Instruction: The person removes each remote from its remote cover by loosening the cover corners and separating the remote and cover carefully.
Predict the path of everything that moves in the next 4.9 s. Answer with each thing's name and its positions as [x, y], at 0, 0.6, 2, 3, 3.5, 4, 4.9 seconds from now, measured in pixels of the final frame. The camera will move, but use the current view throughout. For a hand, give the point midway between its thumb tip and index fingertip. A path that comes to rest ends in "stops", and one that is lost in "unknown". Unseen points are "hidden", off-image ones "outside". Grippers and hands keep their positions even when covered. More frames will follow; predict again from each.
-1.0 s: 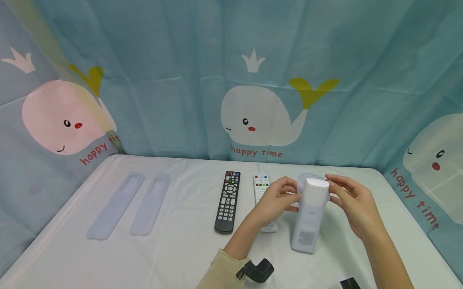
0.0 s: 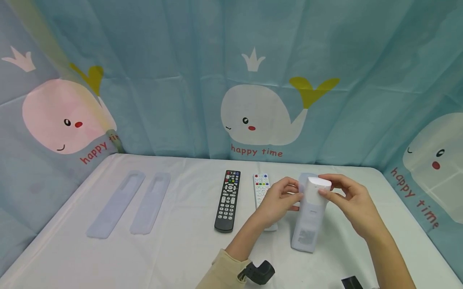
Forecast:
white remote control: [312, 214] [311, 208] [293, 193] [288, 195] [289, 195] [291, 194] [295, 193]
translucent silicone remote cover: [309, 217] [306, 211] [288, 194] [283, 195] stops
left hand: [299, 193] [293, 212] [251, 191] [256, 196] [254, 195] stops
right hand: [316, 185] [329, 179] [319, 186] [314, 187] [316, 186] [318, 186] [323, 185]

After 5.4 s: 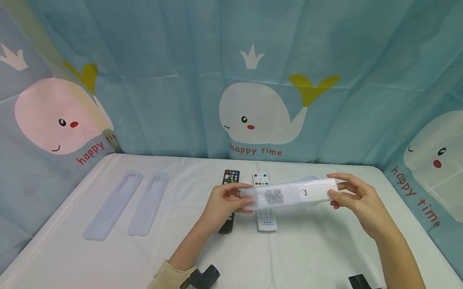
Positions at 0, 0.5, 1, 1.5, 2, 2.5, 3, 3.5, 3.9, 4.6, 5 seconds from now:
white remote control: [297, 193] [300, 192] [301, 193] [304, 192] [307, 192] [311, 191] [313, 190] [318, 189] [322, 188] [323, 187] [320, 189]
translucent silicone remote cover: [279, 195] [278, 195] [277, 194] [276, 195] [275, 194] [274, 193] [273, 193] [270, 191] [267, 190] [270, 197] [268, 210]
left hand: [248, 197] [247, 196] [246, 195] [244, 195] [242, 195] [241, 194] [240, 193] [237, 192] [235, 190] [242, 201] [252, 211]
right hand: [326, 185] [329, 185] [331, 185] [334, 183] [337, 183] [341, 182] [343, 183] [348, 182] [354, 181] [355, 176] [351, 176]

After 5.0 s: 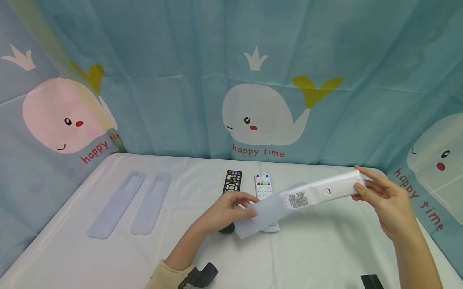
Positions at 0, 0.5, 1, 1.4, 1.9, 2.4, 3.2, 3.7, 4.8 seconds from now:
white remote control: [322, 190] [319, 197] [317, 196] [323, 190] [333, 184] [334, 184] [322, 186] [314, 188] [303, 200]
translucent silicone remote cover: [271, 210] [272, 232] [271, 232] [268, 231] [264, 226] [254, 218] [237, 209] [222, 208] [197, 208]
left hand: [254, 211] [267, 226] [266, 226] [263, 223] [259, 220] [251, 210] [233, 198] [218, 197] [192, 197]
right hand: [353, 177] [349, 180] [348, 181] [355, 178] [371, 175] [369, 175] [346, 178] [333, 183] [314, 208]

